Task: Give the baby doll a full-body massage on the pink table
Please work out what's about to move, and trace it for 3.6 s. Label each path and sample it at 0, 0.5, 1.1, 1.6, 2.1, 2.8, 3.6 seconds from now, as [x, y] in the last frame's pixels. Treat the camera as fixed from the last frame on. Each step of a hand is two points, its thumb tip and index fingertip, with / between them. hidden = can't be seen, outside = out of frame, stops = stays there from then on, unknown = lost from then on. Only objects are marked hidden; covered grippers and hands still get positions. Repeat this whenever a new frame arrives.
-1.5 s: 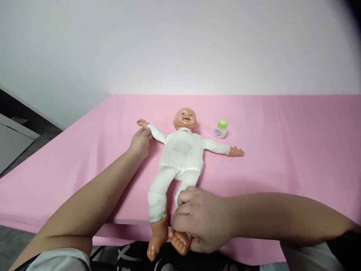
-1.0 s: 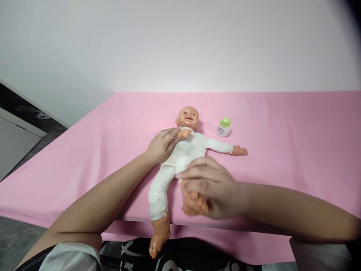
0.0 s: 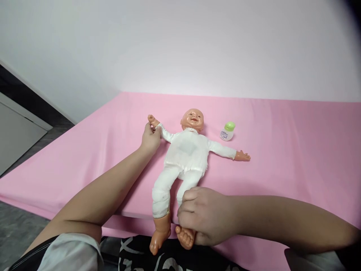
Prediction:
left hand: [160, 125]/[156, 122] [179, 141]/[186, 130] [157, 123]/[153, 120] [179, 139]/[183, 126] [178, 138]/[180, 126] [156, 131]/[151, 124] [195, 140]/[189, 131]
right hand: [184, 238]/[186, 230] [197, 164]/[196, 154] [187, 240]/[191, 225] [195, 200]/[193, 191] [197, 168]/[195, 155] [180, 237]/[182, 232] [201, 153]/[211, 164]

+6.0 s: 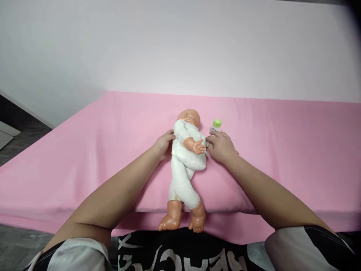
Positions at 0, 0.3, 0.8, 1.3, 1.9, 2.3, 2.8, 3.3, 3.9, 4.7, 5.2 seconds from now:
baby doll with white cloth body: [187, 152] [186, 152] [187, 147] [188, 144] [189, 142] [190, 143] stops
left hand: [182, 136]/[184, 132] [181, 143]/[182, 138] [166, 129]/[168, 122] [182, 153]/[179, 150] [172, 145]/[175, 140] [191, 165]/[185, 137] [182, 170]/[187, 135] [191, 157]/[189, 149] [197, 156]/[192, 136] [193, 157]/[188, 157] [189, 152]/[188, 155]
right hand: [210, 142]/[205, 140] [190, 163]/[189, 140] [183, 169]/[185, 140] unknown

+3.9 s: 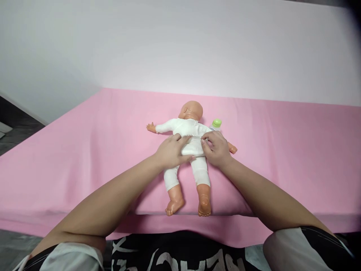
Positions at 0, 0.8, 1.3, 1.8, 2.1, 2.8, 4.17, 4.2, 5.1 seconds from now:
left hand: [195, 157]/[191, 136] [190, 158]/[186, 158] [187, 153]/[186, 156] [190, 151]/[191, 149] [190, 150]/[189, 148] [190, 150]/[188, 149] [189, 150]/[188, 133] [189, 150]/[188, 133] [181, 136]/[174, 144]
right hand: [203, 141]/[199, 139] [196, 155]/[196, 159] [193, 155]/[194, 156] [194, 151]/[192, 146] [195, 148]/[192, 145] [194, 151]/[190, 146] [191, 148]/[192, 134] [192, 148]/[193, 134] [203, 141]/[203, 143]

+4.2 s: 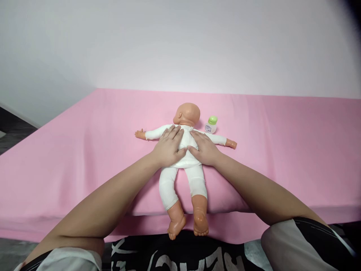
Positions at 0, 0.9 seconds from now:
left hand: [185, 149]/[183, 131] [176, 135]/[169, 143]
right hand: [188, 147]/[189, 132] [199, 139]/[199, 141]

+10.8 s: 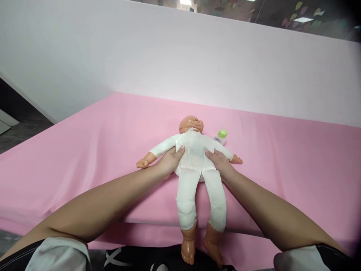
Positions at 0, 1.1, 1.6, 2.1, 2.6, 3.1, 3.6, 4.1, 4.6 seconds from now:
left hand: [186, 144]/[187, 150] [183, 122]/[180, 121] unknown
right hand: [204, 149]/[199, 149] [201, 126]/[203, 121] [199, 120]/[198, 118] [197, 123]/[198, 119] [195, 125]/[198, 118] [197, 123]/[197, 119] [193, 125]/[199, 121] stops

